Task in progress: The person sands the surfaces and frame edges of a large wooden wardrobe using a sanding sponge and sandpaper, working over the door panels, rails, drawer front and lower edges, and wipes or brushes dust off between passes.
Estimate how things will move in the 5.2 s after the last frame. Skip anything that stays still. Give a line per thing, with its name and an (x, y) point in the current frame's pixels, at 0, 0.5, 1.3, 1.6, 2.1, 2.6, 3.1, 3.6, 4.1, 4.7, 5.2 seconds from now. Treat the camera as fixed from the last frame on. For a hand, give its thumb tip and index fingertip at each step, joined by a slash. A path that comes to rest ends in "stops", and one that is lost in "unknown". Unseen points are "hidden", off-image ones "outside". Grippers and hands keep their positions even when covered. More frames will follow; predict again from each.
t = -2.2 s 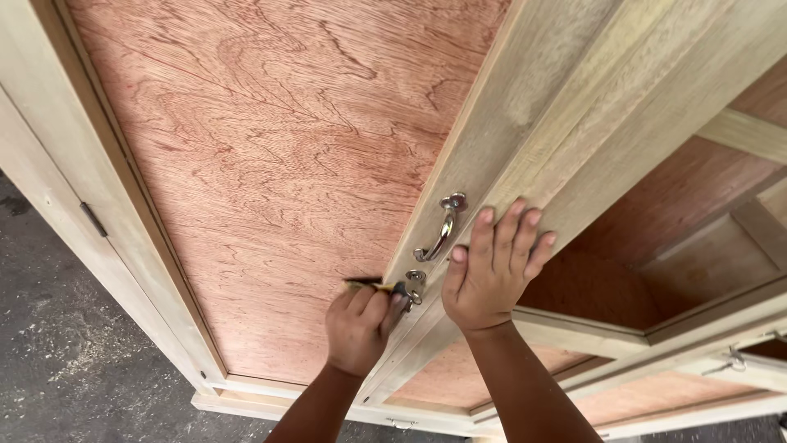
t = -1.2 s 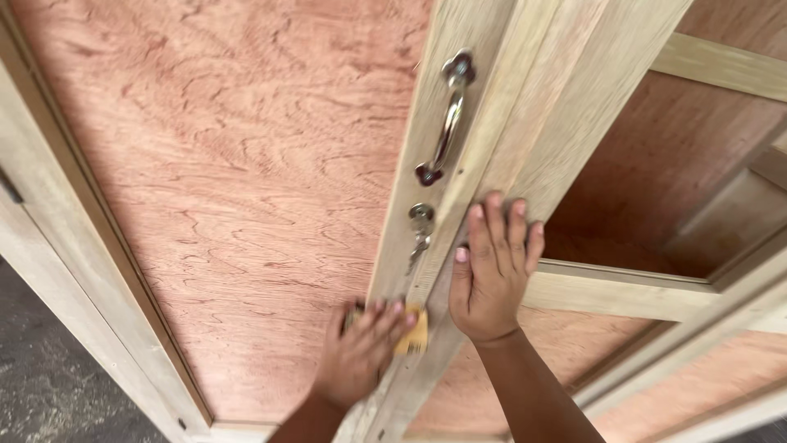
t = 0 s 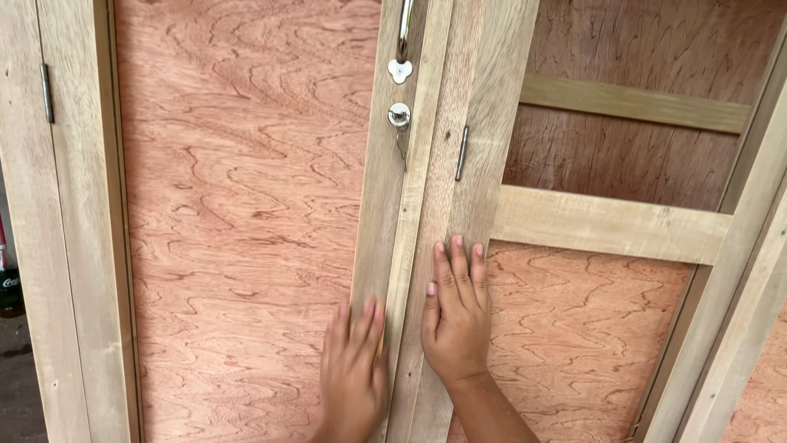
yellow-backed black sandpaper: (399, 191) (403, 195) (398, 227) (399, 208) (398, 217) (403, 204) (396, 265) (384, 390) (388, 405) (348, 412) (363, 305)
left hand: (381, 341)/(383, 300) (404, 227)/(415, 184) (419, 246)/(422, 200) (423, 228)/(427, 181) (424, 233)/(430, 187) (415, 233)/(427, 187) (414, 272)/(430, 236) (395, 395)/(420, 366) (401, 407)/(422, 380) (364, 419)/(376, 381) (377, 326)/(381, 290)
right hand: (435, 284)/(440, 244) (441, 288)/(443, 248) (439, 287)/(443, 251) (437, 292)/(440, 252) (439, 289)/(441, 250) (443, 305)/(447, 266) (445, 317)/(461, 276) (452, 365)/(470, 327) (459, 372)/(479, 333) (454, 370)/(471, 332) (437, 403)/(461, 368)

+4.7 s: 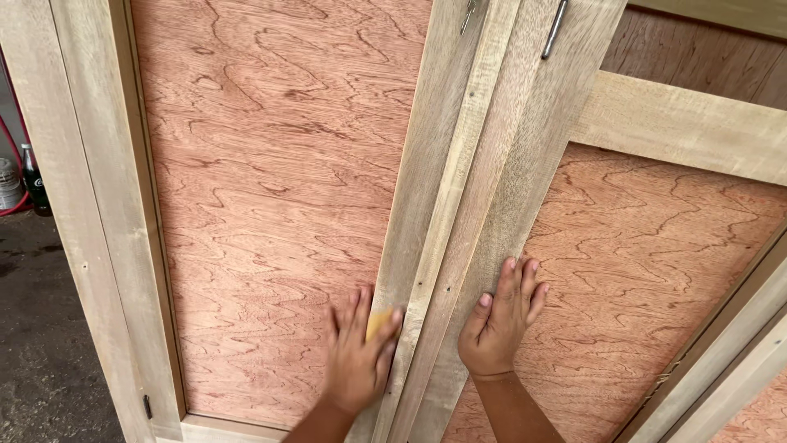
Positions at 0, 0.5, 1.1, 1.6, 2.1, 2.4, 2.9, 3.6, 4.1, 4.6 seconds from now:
yellow-backed black sandpaper: (378, 325) (401, 218) (373, 439) (359, 432) (370, 384) (400, 338) (427, 127) outside (343, 442) outside
left hand: (393, 333)/(408, 298) (415, 242)/(422, 203) (390, 392)/(396, 363) (365, 424)/(351, 390) (397, 399)/(392, 353) (443, 339)/(461, 303) (460, 157)/(475, 119) outside outside outside
right hand: (489, 294)/(512, 257) (467, 325)/(497, 293) (457, 362)/(491, 330) outside (402, 389)/(405, 373) (449, 377)/(488, 339) (455, 371)/(471, 334) (474, 435)/(479, 406) outside outside

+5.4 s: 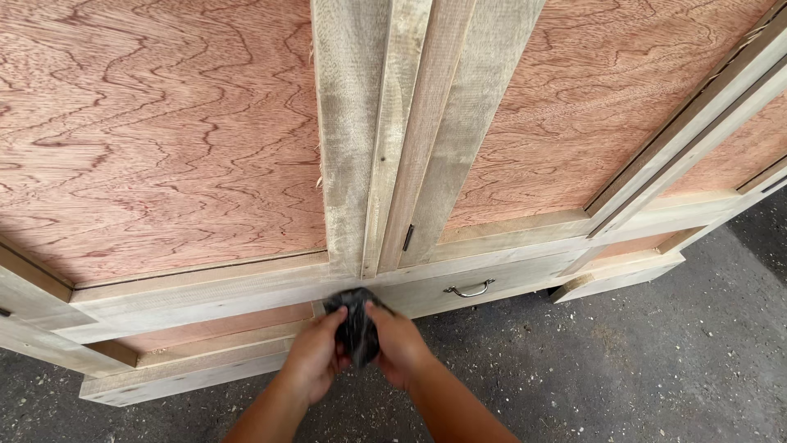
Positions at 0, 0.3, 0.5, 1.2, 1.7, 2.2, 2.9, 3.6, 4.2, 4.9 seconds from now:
yellow-backed black sandpaper: (357, 325) (391, 299) (362, 302) (360, 305) (335, 296) (357, 267) (375, 243) (374, 197) (360, 93) (400, 159)
left hand: (347, 300)/(355, 308) (376, 277)/(382, 281) (364, 277)/(368, 280) (349, 282)/(354, 287) (321, 279)/(322, 289) (378, 277)/(377, 267) (366, 241)/(355, 255) (376, 209)/(360, 226) (379, 114)/(361, 140) (381, 173)/(374, 181)
right hand: (372, 300)/(356, 310) (394, 270)/(383, 277) (375, 275)/(363, 280) (367, 279)/(354, 284) (364, 278)/(351, 285) (364, 317)/(378, 277) (378, 227)/(395, 230) (380, 196)/(396, 204) (369, 91)/(397, 113) (372, 222)/(418, 178)

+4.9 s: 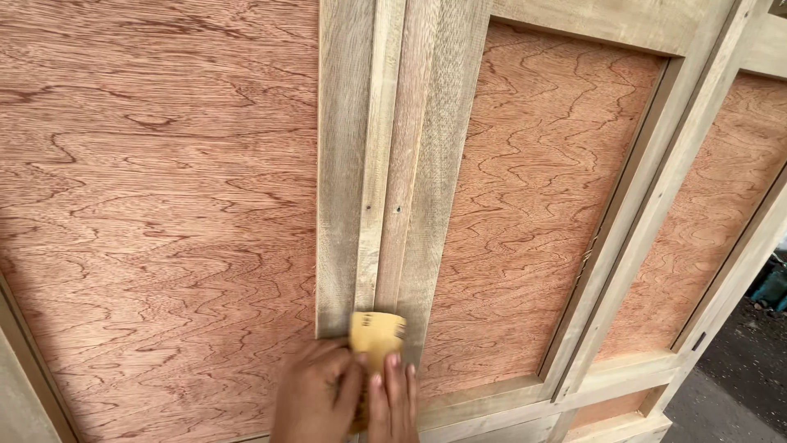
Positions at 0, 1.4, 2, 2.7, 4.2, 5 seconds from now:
yellow-backed black sandpaper: (375, 345) (473, 11) (453, 30) (435, 162) (447, 121) outside
left hand: (360, 357)/(355, 364) (377, 114)/(358, 45) (364, 108)/(339, 36) stops
right hand: (355, 399)/(389, 360) (439, 86)/(444, 28) (422, 110)/(425, 44) (412, 200)/(421, 140) (423, 163)/(431, 101) (487, 47)/outside

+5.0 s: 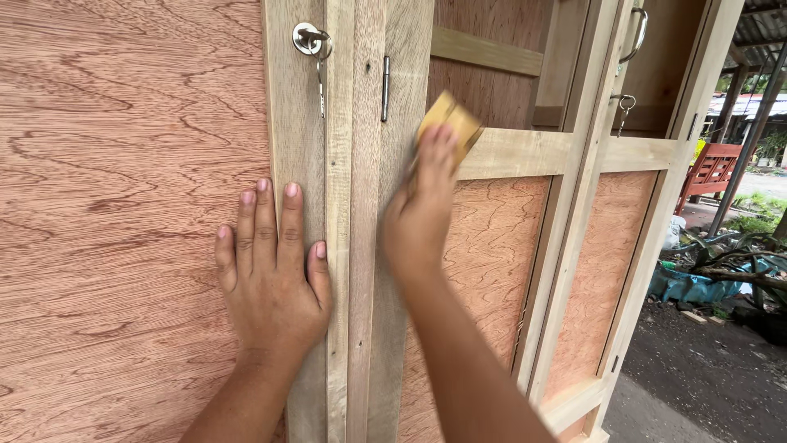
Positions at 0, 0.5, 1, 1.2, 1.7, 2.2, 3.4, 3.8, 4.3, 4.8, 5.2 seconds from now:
yellow-backed black sandpaper: (449, 133) (444, 120) (386, 170) (375, 326) (374, 316) (402, 170) (408, 305) (419, 291) (453, 185) (444, 177) (471, 242)
right hand: (415, 174)/(429, 122) (414, 161)/(427, 116) (373, 241)/(369, 189) (369, 349)/(352, 318) (377, 357)/(351, 313) (382, 231)/(384, 183) (385, 323)/(396, 281) (396, 325)/(409, 284) (430, 180)/(461, 159) (422, 204)/(431, 178) (487, 253)/(491, 255)

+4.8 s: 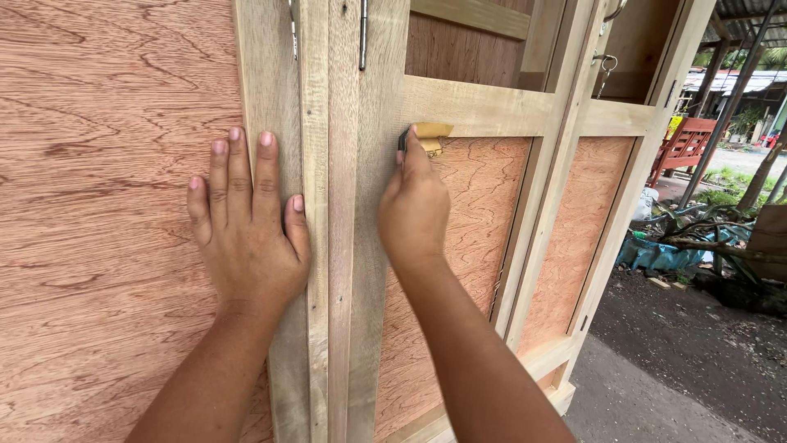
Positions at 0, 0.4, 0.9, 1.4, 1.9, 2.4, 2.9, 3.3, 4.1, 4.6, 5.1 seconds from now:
yellow-backed black sandpaper: (425, 138) (451, 206) (419, 217) (442, 229) (445, 244) (436, 251) (452, 255) (457, 250) (429, 262) (446, 263) (453, 269)
right hand: (403, 165)/(412, 139) (467, 216)/(471, 217) (431, 199)/(412, 204) (399, 224)/(396, 234) (437, 229)/(423, 233) (434, 239)/(423, 253) (437, 256)/(425, 274) (447, 251)/(435, 264) (429, 255)/(421, 271) (445, 235)/(433, 246) (482, 230)/(469, 236)

